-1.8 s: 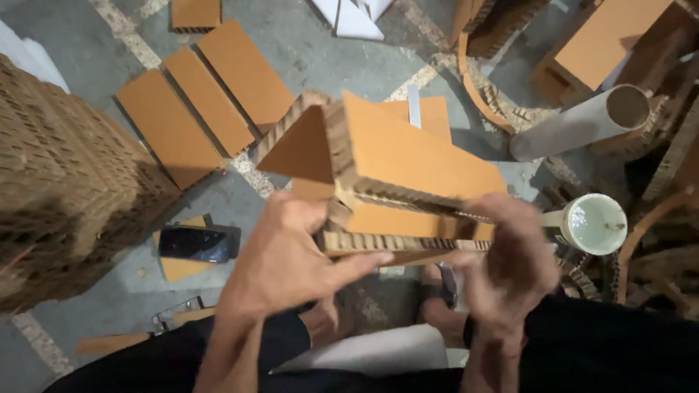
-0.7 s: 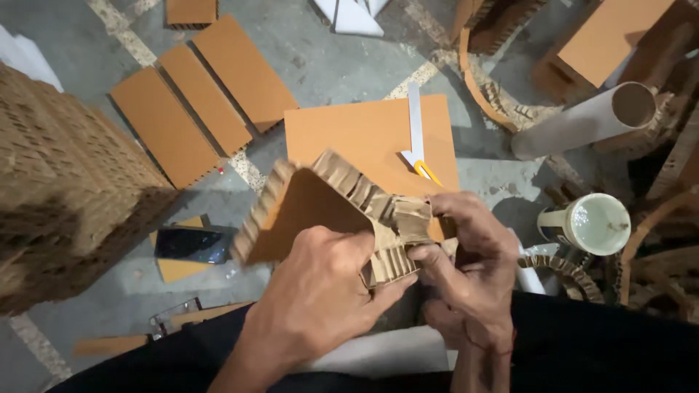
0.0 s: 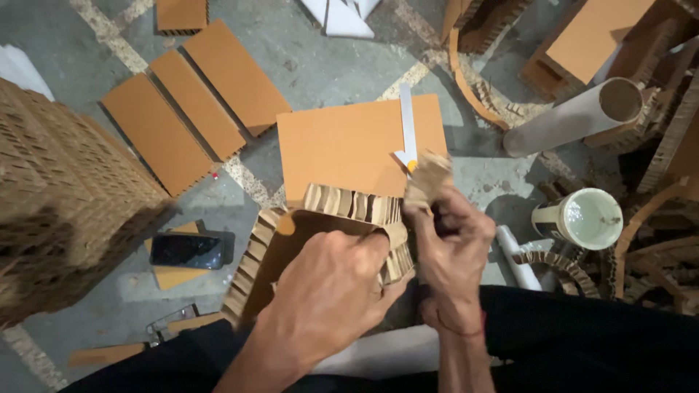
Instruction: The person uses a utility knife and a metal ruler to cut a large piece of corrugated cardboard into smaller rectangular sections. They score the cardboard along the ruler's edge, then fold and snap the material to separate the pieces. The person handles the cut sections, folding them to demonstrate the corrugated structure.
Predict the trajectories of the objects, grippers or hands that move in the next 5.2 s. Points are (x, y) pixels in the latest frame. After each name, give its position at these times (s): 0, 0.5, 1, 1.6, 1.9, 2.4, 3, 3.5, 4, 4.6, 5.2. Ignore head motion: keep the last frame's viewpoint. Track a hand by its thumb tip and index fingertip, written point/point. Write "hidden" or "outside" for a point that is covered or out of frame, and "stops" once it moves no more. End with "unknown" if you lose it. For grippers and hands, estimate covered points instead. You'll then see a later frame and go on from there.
grooved three-panel cardboard piece: (322, 235) (324, 230) (321, 184) (309, 194) (311, 207) (294, 194) (289, 194) (386, 186) (317, 166) (352, 165) (352, 167)
narrow honeycomb cardboard strip: (427, 181) (443, 139) (458, 128) (445, 95) (521, 123) (448, 92) (551, 106) hidden hidden hidden hidden
left hand: (405, 276)/(383, 257) (403, 282)/(384, 258) (386, 272)/(372, 244) (367, 267)/(359, 239) (362, 270)/(347, 243) (342, 276)/(319, 245) (322, 275)/(302, 241) (330, 300)/(340, 235) (253, 165)/(249, 124) (370, 238)/(348, 151) (373, 241)/(349, 152)
right hand: (413, 203)/(414, 188) (417, 203)/(415, 199) (424, 201)/(422, 188) (420, 195)/(420, 189) (428, 190)/(431, 176) (427, 183)/(421, 180) (528, 190)/(527, 182) (495, 146)/(452, 127) (449, 193)/(438, 181) (432, 202)/(441, 201) (429, 203)/(440, 201)

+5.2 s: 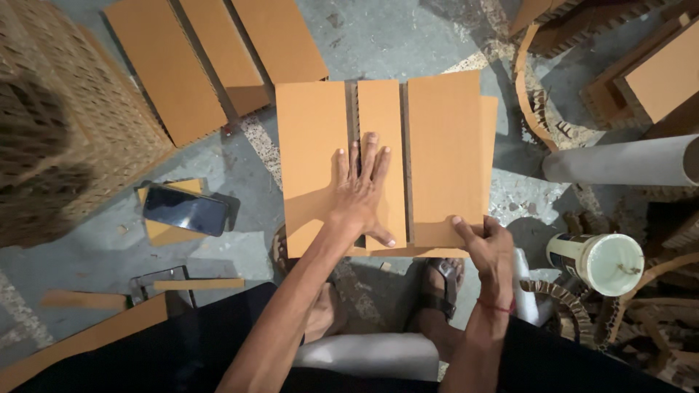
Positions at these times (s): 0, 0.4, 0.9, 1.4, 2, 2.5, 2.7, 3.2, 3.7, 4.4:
grooved three-panel cardboard piece: (381, 164) (381, 164) (381, 164) (379, 161) (378, 160) (376, 162) (377, 158) (380, 164) (366, 161) (371, 164)
right hand: (456, 220)/(465, 217) (444, 195)/(475, 160) (435, 193)/(469, 152) (434, 200)/(474, 142) (412, 68)/(409, 58) (404, 175)/(408, 159) (416, 246)/(417, 230) (440, 198)/(476, 180) (416, 198)/(451, 142) (411, 196)/(443, 143)

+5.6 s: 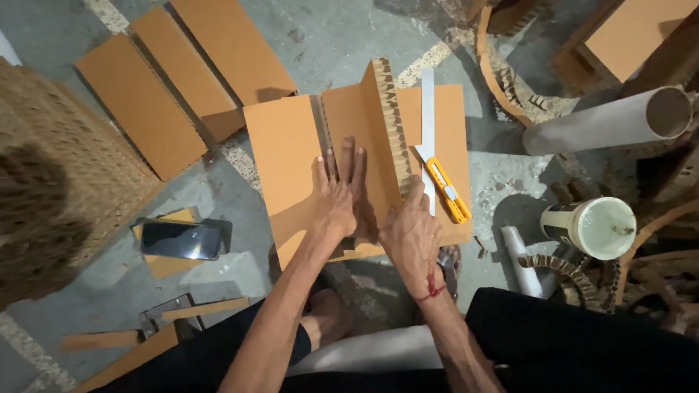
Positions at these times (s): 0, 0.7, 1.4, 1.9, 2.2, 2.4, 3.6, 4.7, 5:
grooved three-panel cardboard piece: (339, 169) (332, 165) (336, 152) (344, 168) (346, 173) (338, 172) (333, 170) (330, 178) (330, 179)
left hand: (368, 227)/(356, 147) (375, 241)/(351, 149) (375, 229)/(352, 144) (378, 239)/(358, 150) (378, 223)/(336, 155) (304, 186)/(243, 173) (322, 114)/(327, 116) (343, 234)/(334, 219) (348, 253)/(342, 240)
right hand: (392, 210)/(417, 175) (371, 161)/(399, 131) (380, 144)/(396, 90) (378, 149)/(400, 97) (382, 154)/(402, 100) (373, 154)/(394, 100) (371, 151)/(386, 95) (372, 150)/(388, 103) (368, 150)/(382, 112)

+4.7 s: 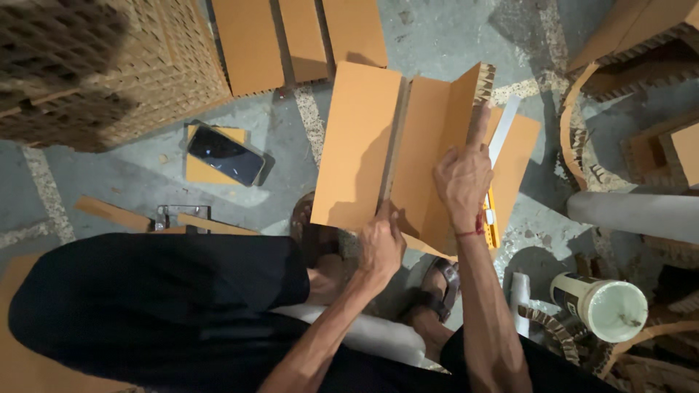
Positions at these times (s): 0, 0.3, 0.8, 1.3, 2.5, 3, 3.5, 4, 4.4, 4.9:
grooved three-panel cardboard piece: (406, 158) (406, 158) (408, 158) (410, 159) (425, 154) (430, 155) (427, 124) (300, 23) stops
stack of flat cardboard sheets: (506, 169) (506, 169) (506, 169) (506, 169) (506, 169) (506, 169) (506, 169) (506, 169) (506, 169) (451, 179)
left hand: (394, 214)/(391, 198) (392, 233)/(390, 219) (362, 176)/(328, 153) (374, 170)/(343, 142) (400, 163)/(393, 113) (403, 155)/(395, 112) (361, 113)/(337, 48) (229, 22)/outside (344, 131)/(320, 90) (390, 187)/(364, 140)
right hand: (454, 149)/(490, 112) (449, 148)/(479, 119) (453, 152)/(491, 110) (450, 152)/(487, 107) (454, 151)/(495, 107) (449, 156)/(490, 115) (482, 206)/(512, 185) (396, 131)/(415, 119) (443, 207)/(452, 197) (492, 234)/(506, 223)

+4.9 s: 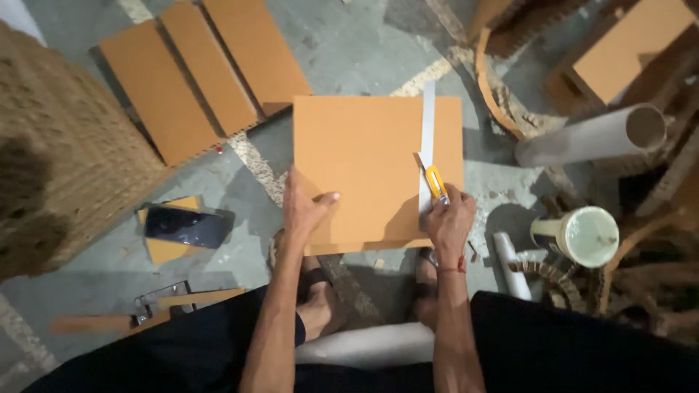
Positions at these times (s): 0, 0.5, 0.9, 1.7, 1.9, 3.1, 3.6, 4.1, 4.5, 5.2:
yellow utility knife: (437, 187) (469, 208) (470, 214) (467, 207) (469, 204) (458, 200) (462, 215) (461, 208) (459, 209) (487, 220)
metal ruler: (427, 153) (427, 158) (422, 157) (422, 152) (423, 147) (420, 138) (419, 139) (417, 134) stops
stack of flat cardboard sheets: (378, 170) (404, 176) (395, 175) (386, 164) (383, 156) (383, 155) (378, 159) (376, 153) stops
left hand: (336, 195)/(296, 162) (336, 200)/(294, 165) (330, 201)/(314, 198) (332, 198)/(321, 190) (331, 193)/(323, 187) (328, 194)/(288, 168) (319, 249)/(306, 220) (306, 233)/(296, 214) (306, 222)/(295, 210) (314, 235)/(280, 188)
right hand: (442, 202)/(449, 188) (455, 224)/(458, 217) (448, 217)/(450, 221) (440, 208)/(445, 218) (440, 205)/(447, 218) (448, 216)/(460, 189) (433, 226)/(449, 209) (433, 215)/(448, 207) (435, 217)/(444, 208) (460, 223)/(474, 206)

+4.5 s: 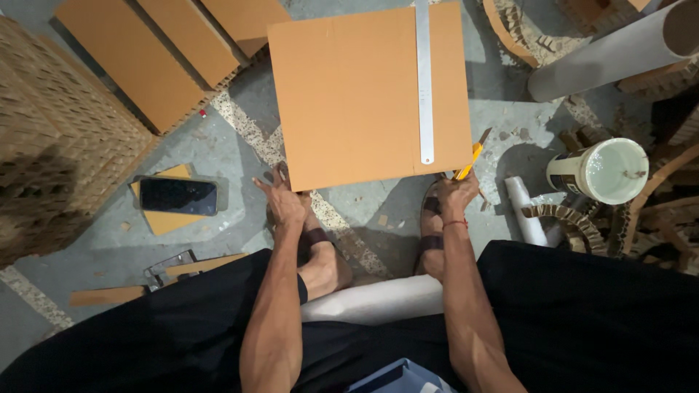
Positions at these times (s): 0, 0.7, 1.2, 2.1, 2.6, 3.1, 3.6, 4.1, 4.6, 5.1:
yellow utility knife: (471, 160) (501, 169) (477, 154) (484, 130) (353, 76) (349, 60) (334, 51) (336, 55) (343, 126) (349, 182)
metal ruler: (425, 79) (422, 74) (426, 74) (412, 68) stops
left hand: (306, 184)/(295, 172) (312, 197)/(272, 149) (322, 185)/(285, 144) (344, 190)/(290, 117) (337, 199)/(318, 108) (335, 201)/(317, 110) (336, 199)/(320, 110) (340, 196)/(322, 108) (341, 195)/(326, 111) (321, 179)/(338, 118)
right hand: (445, 171)/(454, 160) (471, 175)/(487, 155) (455, 165)/(465, 149) (458, 139)/(471, 130) (353, 90)/(358, 70) (343, 59)/(354, 37) (329, 47)/(330, 38) (329, 52)/(330, 33) (339, 125)/(339, 110) (347, 189)/(349, 167)

